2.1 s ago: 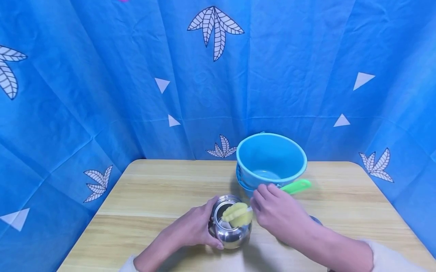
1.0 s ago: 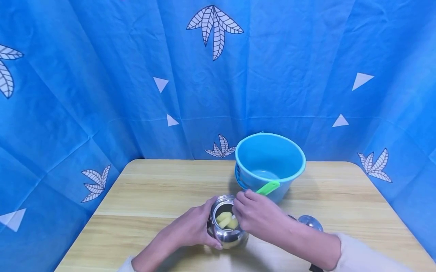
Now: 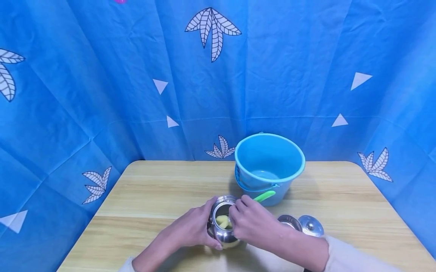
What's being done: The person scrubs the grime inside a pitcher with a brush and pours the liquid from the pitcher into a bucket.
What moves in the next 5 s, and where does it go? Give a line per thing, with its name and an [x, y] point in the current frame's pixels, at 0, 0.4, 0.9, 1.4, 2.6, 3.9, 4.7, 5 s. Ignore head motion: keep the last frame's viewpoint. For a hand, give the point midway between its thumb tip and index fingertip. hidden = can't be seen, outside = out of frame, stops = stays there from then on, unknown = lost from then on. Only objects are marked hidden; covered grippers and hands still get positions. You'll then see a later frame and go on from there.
yellow sponge brush with green handle: [224, 221] [222, 221] [222, 220] [221, 217] [218, 201] [229, 222] stops
right hand: [234, 216] [230, 216] [229, 215] [230, 216] [222, 223] [231, 215] stops

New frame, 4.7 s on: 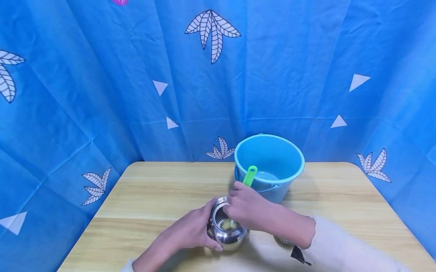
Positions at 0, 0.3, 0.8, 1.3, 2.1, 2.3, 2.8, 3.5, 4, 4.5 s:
yellow sponge brush with green handle: [229, 224] [227, 225] [226, 224] [226, 223] [222, 220] [221, 219] [222, 213] [233, 186] [230, 223] [228, 224]

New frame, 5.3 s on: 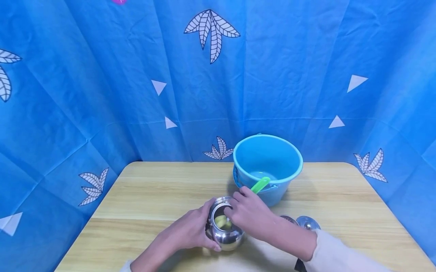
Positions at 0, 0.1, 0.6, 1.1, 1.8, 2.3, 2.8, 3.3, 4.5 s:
yellow sponge brush with green handle: [223, 221] [223, 221] [222, 217] [224, 215] [225, 215] [224, 215] [222, 218] [225, 217] [231, 216]
right hand: [229, 212] [230, 212] [232, 210] [235, 209] [236, 212] [233, 215] [232, 218] [236, 214] [247, 210]

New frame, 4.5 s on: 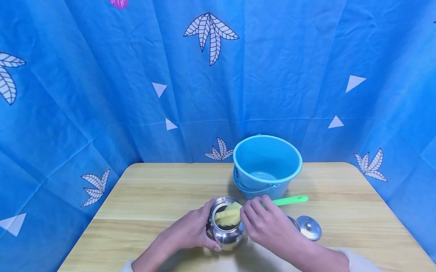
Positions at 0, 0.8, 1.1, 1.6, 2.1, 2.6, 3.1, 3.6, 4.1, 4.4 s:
yellow sponge brush with green handle: [231, 215] [234, 214] [236, 214] [242, 214] [247, 214] [252, 211] [255, 211] [264, 209] [271, 210] [278, 210]
right hand: [247, 210] [250, 211] [254, 210] [262, 211] [267, 214] [275, 211] [281, 210] [289, 208] [297, 210] [304, 212]

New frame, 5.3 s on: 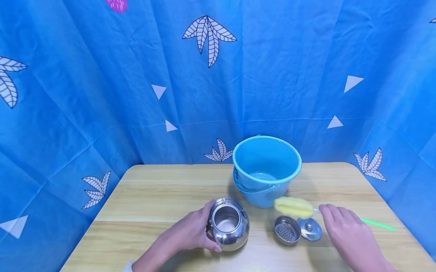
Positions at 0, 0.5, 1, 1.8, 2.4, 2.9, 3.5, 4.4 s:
yellow sponge brush with green handle: [300, 209] [310, 208] [315, 209] [322, 210] [323, 210] [324, 213] stops
right hand: [328, 214] [338, 213] [342, 223] [346, 226] [348, 226] [342, 228] [344, 233] [345, 234]

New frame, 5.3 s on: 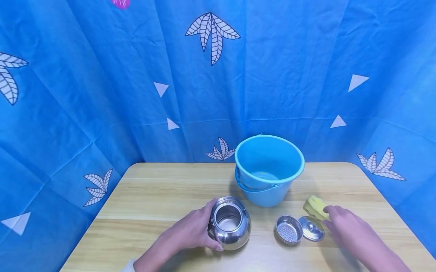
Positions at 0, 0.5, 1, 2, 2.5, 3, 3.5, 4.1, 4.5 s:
right hand: [323, 218] [301, 213] [286, 208] [261, 209] [249, 211] [242, 216] stops

